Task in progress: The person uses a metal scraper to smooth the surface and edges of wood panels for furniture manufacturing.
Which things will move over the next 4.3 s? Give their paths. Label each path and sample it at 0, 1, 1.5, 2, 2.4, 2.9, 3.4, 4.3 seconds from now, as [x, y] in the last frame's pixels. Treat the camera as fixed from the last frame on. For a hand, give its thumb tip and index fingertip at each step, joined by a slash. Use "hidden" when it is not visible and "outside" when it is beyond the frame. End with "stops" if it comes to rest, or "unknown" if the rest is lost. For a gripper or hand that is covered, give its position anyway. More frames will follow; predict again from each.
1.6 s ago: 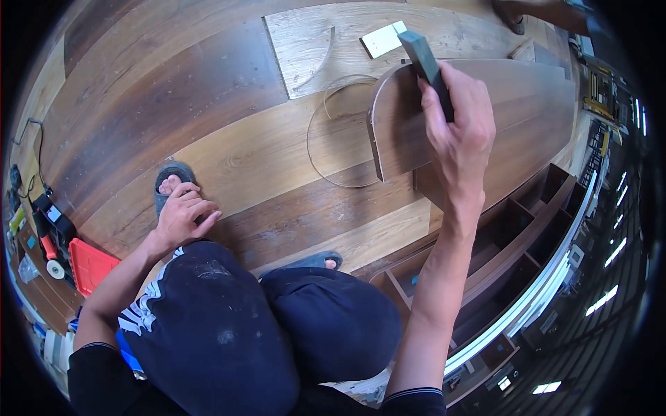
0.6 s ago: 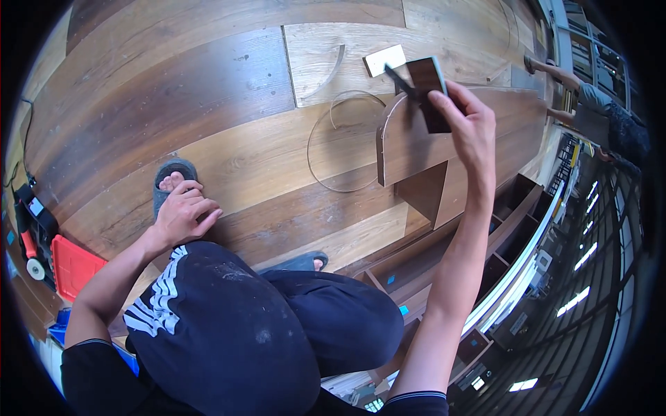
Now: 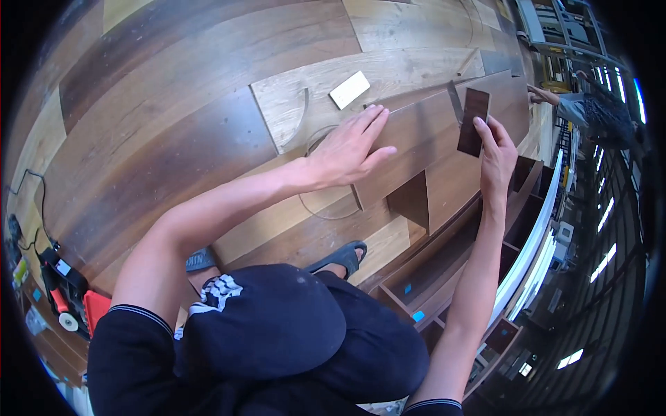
wood-block scraper with metal blade: [472, 120] [487, 91] [481, 208] [498, 235] [523, 279] [584, 154] [559, 66] [497, 60]
narrow wood panel with rounded corner: [437, 123] [437, 123] [441, 100] [496, 94] stops
left hand: [389, 150]/[384, 110] [335, 163]/[329, 165] [408, 111]/[384, 114] outside unknown
right hand: [478, 120]/[479, 112] [494, 92]/[487, 92] [487, 213]/[485, 209] [502, 237]/[499, 233] [524, 279]/[524, 281] [572, 189]/[583, 161] [560, 81]/[557, 67] [499, 59]/[492, 59]

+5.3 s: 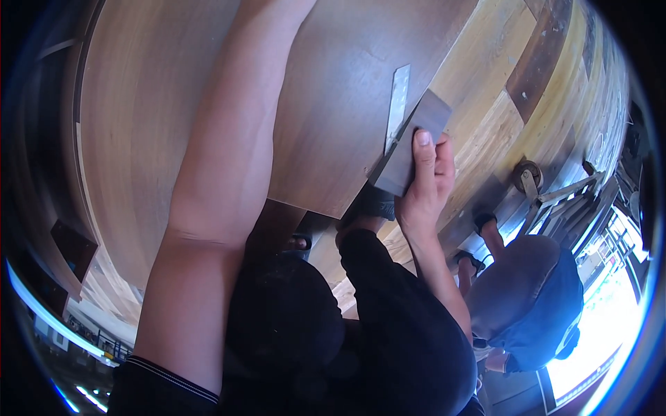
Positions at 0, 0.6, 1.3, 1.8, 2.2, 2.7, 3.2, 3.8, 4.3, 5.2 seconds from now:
wood-block scraper with metal blade: [410, 141] [421, 121] [418, 133] [411, 141] [411, 142] [415, 138] [418, 135] [444, 93] [419, 154] [410, 150]
left hand: outside outside outside outside outside outside outside outside outside [379, 128]/[402, 35]
right hand: [427, 136]/[415, 138] [437, 112]/[423, 118] [434, 132]/[419, 131] [429, 135]/[419, 135] [431, 131]/[418, 134] [434, 129]/[420, 127] [439, 123]/[428, 126] [466, 84]/[452, 93] [434, 149]/[423, 144] [422, 138]/[411, 137]

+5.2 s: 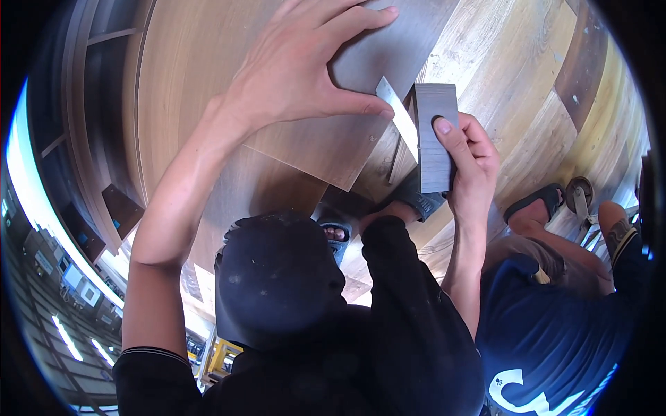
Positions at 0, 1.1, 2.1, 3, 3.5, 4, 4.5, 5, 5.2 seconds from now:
wood-block scraper with metal blade: [433, 135] [437, 131] [440, 133] [440, 131] [439, 135] [442, 132] [443, 129] [447, 128] [447, 126]
right hand: [444, 122]/[435, 121] [448, 116]/[436, 118] [454, 114]/[440, 118] [454, 109]/[440, 115] [454, 114]/[439, 115] [458, 105]/[444, 114] [459, 103]/[443, 111] stops

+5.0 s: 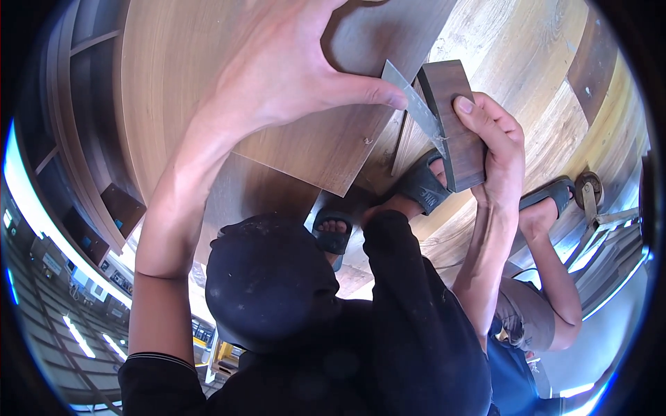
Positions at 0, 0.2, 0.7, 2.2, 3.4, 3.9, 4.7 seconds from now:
wood-block scraper with metal blade: [452, 124] [451, 121] [455, 118] [464, 102] [468, 97] [471, 96] [473, 91]
left hand: [389, 90]/outside [386, 87]/outside [398, 90]/outside [407, 71]/outside [429, 101]/outside [400, 63]/outside [415, 62]/outside
right hand: [467, 95]/[449, 102] [467, 94]/[449, 99] [467, 91]/[449, 92] [477, 74]/[462, 76] [479, 75]/[461, 69] [483, 71]/[466, 69] [485, 67]/[468, 63]

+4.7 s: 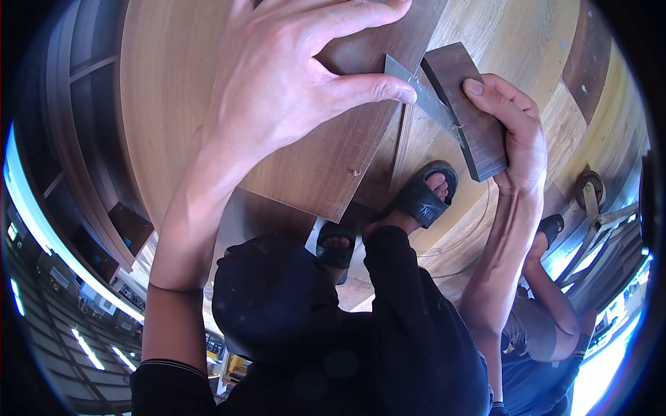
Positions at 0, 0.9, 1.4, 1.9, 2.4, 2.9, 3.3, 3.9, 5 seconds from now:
wood-block scraper with metal blade: [463, 110] [469, 102] [471, 102] [471, 101] [471, 95] [475, 94] [475, 89] [524, 67] [495, 18]
narrow wood panel with rounded corner: [354, 54] [354, 54] [354, 54] [354, 54] [354, 54] [354, 54] [354, 54] [354, 54] [316, 10]
left hand: [401, 91]/[392, 7] [397, 69]/[378, 12] [417, 98]/[427, 14] [421, 101]/[431, 18] [421, 90]/[430, 15] [427, 79]/[436, 15] [425, 78]/[429, 14] [401, 116]/[433, 57] outside
right hand: [475, 85]/[458, 81] [482, 78]/[465, 77] [483, 76]/[466, 77] [480, 75]/[465, 80] [483, 70]/[467, 71] [485, 68]/[474, 72] [483, 60]/[473, 73] [546, 59]/[528, 52] [501, 29]/outside

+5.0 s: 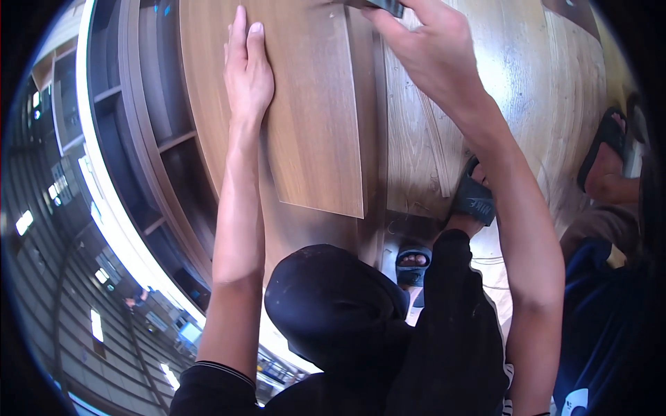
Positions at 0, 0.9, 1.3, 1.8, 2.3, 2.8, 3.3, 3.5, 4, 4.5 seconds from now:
wood-block scraper with metal blade: [377, 6] [514, 140] [498, 103] [493, 92] hidden outside outside outside outside outside
narrow wood panel with rounded corner: [310, 68] [305, 67] [305, 67] [305, 67] [144, 40] [142, 49] [214, 37] [223, 39] [218, 74] [201, 69]
left hand: [259, 27]/[245, 9] [384, 176]/[405, 131] [370, 195]/[361, 149] [321, 237]/[327, 220] [166, 271]/[128, 273] [135, 216]/[132, 200] [206, 181]/[218, 170] [219, 179]/[235, 169] [227, 202]/[254, 209] [255, 120]/[202, 104]
right hand: [388, 9]/outside [518, 155]/[526, 133] [511, 114]/[512, 107] [505, 68]/[494, 77] unknown

